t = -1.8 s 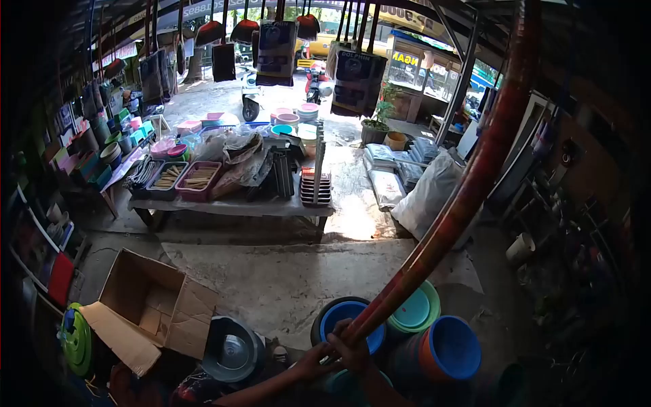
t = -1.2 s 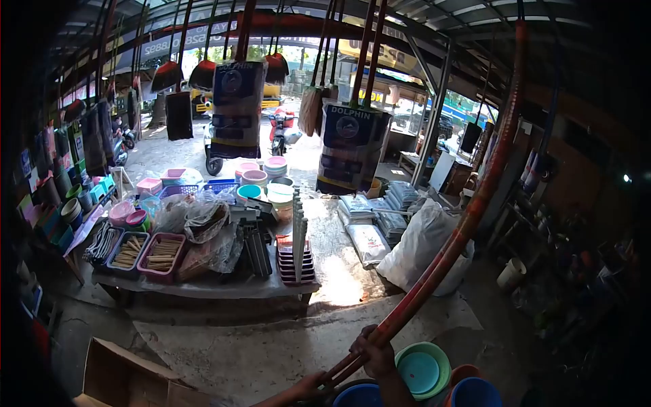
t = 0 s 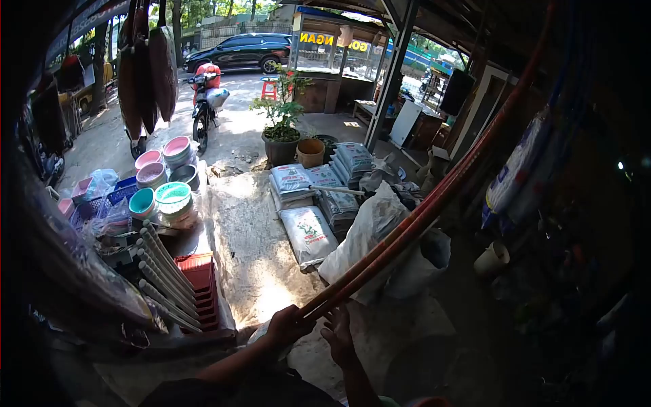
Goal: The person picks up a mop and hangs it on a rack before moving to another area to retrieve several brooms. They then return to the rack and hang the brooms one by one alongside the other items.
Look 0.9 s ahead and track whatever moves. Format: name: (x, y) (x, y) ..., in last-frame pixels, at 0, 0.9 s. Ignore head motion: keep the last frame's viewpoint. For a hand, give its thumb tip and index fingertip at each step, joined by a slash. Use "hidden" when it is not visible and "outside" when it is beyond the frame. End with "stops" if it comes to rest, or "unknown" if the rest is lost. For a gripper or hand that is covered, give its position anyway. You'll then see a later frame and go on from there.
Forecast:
dark mop with red patterned handle: (405, 244) (361, 129)
white mop with red patterned handle: (399, 234) (341, 121)
left hand: (310, 324)/(301, 322) (327, 164)/(327, 173)
right hand: (321, 330)/(339, 301) (340, 193)/(341, 195)

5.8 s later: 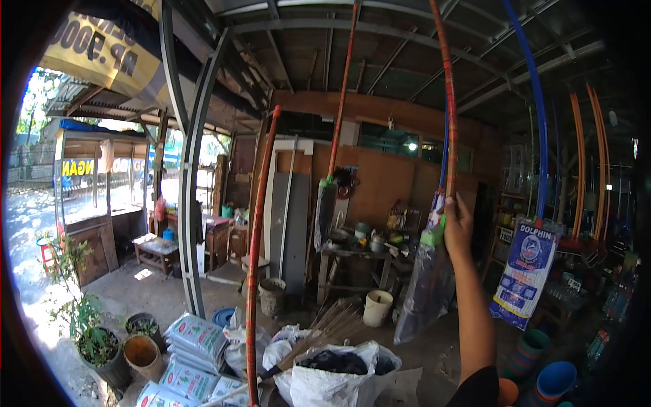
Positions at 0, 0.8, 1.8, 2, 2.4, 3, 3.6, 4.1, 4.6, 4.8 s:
dark mop with red patterned handle: (450, 193) (417, 170) stops
white mop with red patterned handle: (253, 275) (261, 299) (244, 249) (262, 195) (394, 41) (500, 68) (509, 74) (517, 88) (523, 99) (523, 99)
left hand: (257, 405)/outside (274, 394)/(278, 398) (252, 403)/(245, 371) (250, 405)/(241, 368) (316, 399)/(294, 340) (364, 393)/(352, 340) (356, 379)/(340, 334) (350, 377)/(335, 334) unknown
right hand: (445, 200)/(446, 192) outside (260, 365)/(265, 347) (264, 274)/(268, 250) (392, 47)/(392, 45) (501, 84)/(503, 70) (511, 91)/(514, 77) (517, 102)/(520, 85) (523, 113)/(527, 95) (523, 111)/(526, 93)

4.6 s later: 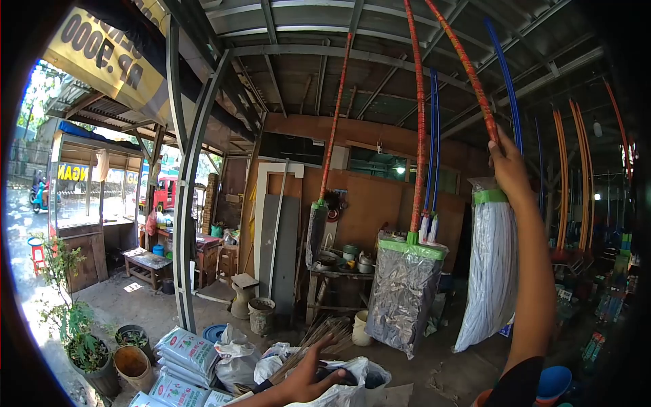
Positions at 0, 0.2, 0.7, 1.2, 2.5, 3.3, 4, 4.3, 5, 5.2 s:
white mop with red patterned handle: (492, 130) (492, 130) (491, 125) (492, 126) (503, 118) (512, 112) (511, 106) (514, 106) (517, 108) (519, 113)
right hand: (491, 143)/(497, 126) (491, 141)/(496, 124) (489, 136)/(495, 120) (491, 138)/(495, 121) (506, 134)/(509, 115) (516, 132)/(517, 108) (522, 134)/(519, 102) (523, 132)/(521, 103) (526, 137)/(524, 106) (528, 142)/(526, 112)

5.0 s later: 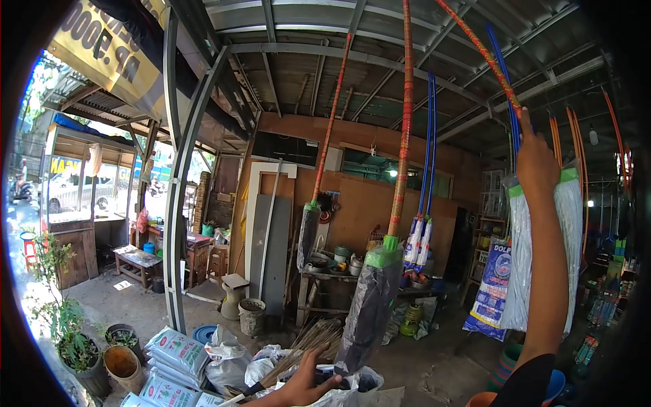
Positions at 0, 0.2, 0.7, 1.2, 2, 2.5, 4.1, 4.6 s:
white mop with red patterned handle: (520, 114) (522, 119) (524, 145) (519, 176) (439, 199) (384, 222) hidden hidden
left hand: (345, 381)/(327, 347) (347, 382)/(328, 348) (347, 384)/(330, 352) (348, 387)/(333, 354) (346, 382)/(323, 351) (329, 374)/(316, 357) outside unknown
right hand: (529, 143)/(527, 112) (530, 148)/(529, 118) (526, 167)/(530, 142) (520, 199)/(526, 175) (428, 237)/(449, 199) (371, 266)/(384, 237) unknown

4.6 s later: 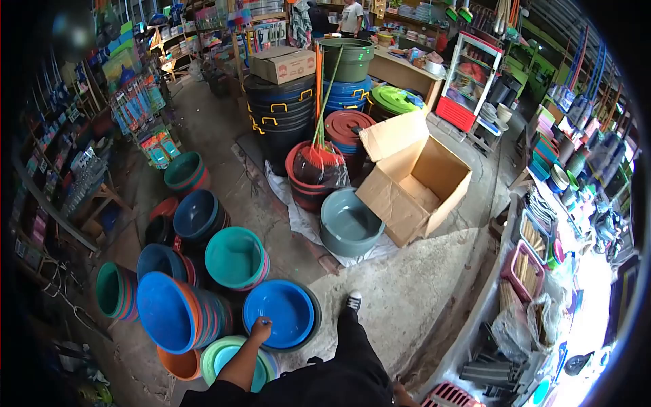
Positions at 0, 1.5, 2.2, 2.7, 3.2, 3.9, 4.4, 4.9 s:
red and black broom with green handle: (328, 97) (328, 97) (328, 97) (340, 91) (339, 103) (374, 88) (381, 120) (300, 187)
red and black broom with green handle: hidden hidden (322, 84) (324, 87) (327, 90) (362, 73) (375, 95) (304, 152)
left hand: (271, 323)/(269, 322) (237, 168)/(238, 171) (261, 129)/(261, 130) (264, 124)/(264, 125) (260, 127)/(257, 131) (300, 122)/(305, 122) (306, 121)/(306, 125) (290, 144)/(294, 148)
right hand: (397, 384)/(393, 383) (318, 155)/(323, 159) (313, 98)/(320, 94) (316, 98)/(322, 97) (321, 107)/(323, 109) (344, 86)/(342, 88) (337, 96)/(333, 99) (302, 133)/(304, 136)

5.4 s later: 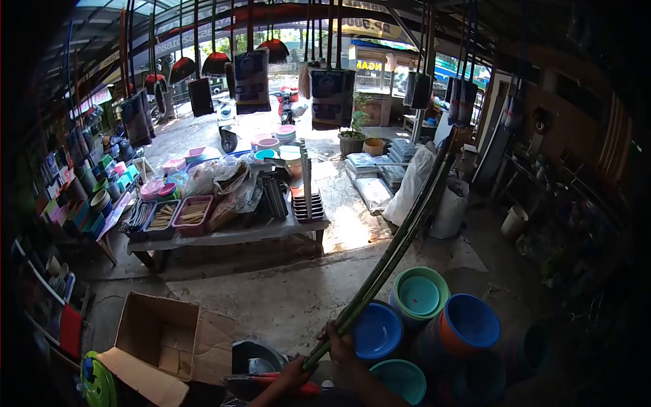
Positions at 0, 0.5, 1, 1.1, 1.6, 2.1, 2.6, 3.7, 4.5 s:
red and black broom with green handle: (384, 277) (376, 230) (355, 192) (359, 186) (386, 165) (384, 142) (377, 134) (343, 102) (329, 27)
red and black broom with green handle: (377, 271) (364, 212) (339, 172) (343, 165) (380, 145) (384, 125) (373, 120) (316, 94) (297, 75)
left hand: (317, 368)/(309, 365) (319, 295)/(311, 297) (313, 235)/(310, 236) (318, 223)/(316, 225) (365, 190)/(361, 195) (388, 164)/(383, 167) (382, 150)/(379, 153) (327, 116)/(328, 117) (309, 103)/(308, 104)
right hand: (330, 325)/(329, 326) (317, 273)/(320, 270) (311, 241)/(317, 234) (314, 237)/(321, 231) (354, 208)/(357, 207) (379, 176)/(383, 175) (376, 161)/(380, 160) (350, 117)/(351, 117) (329, 33)/(329, 31)

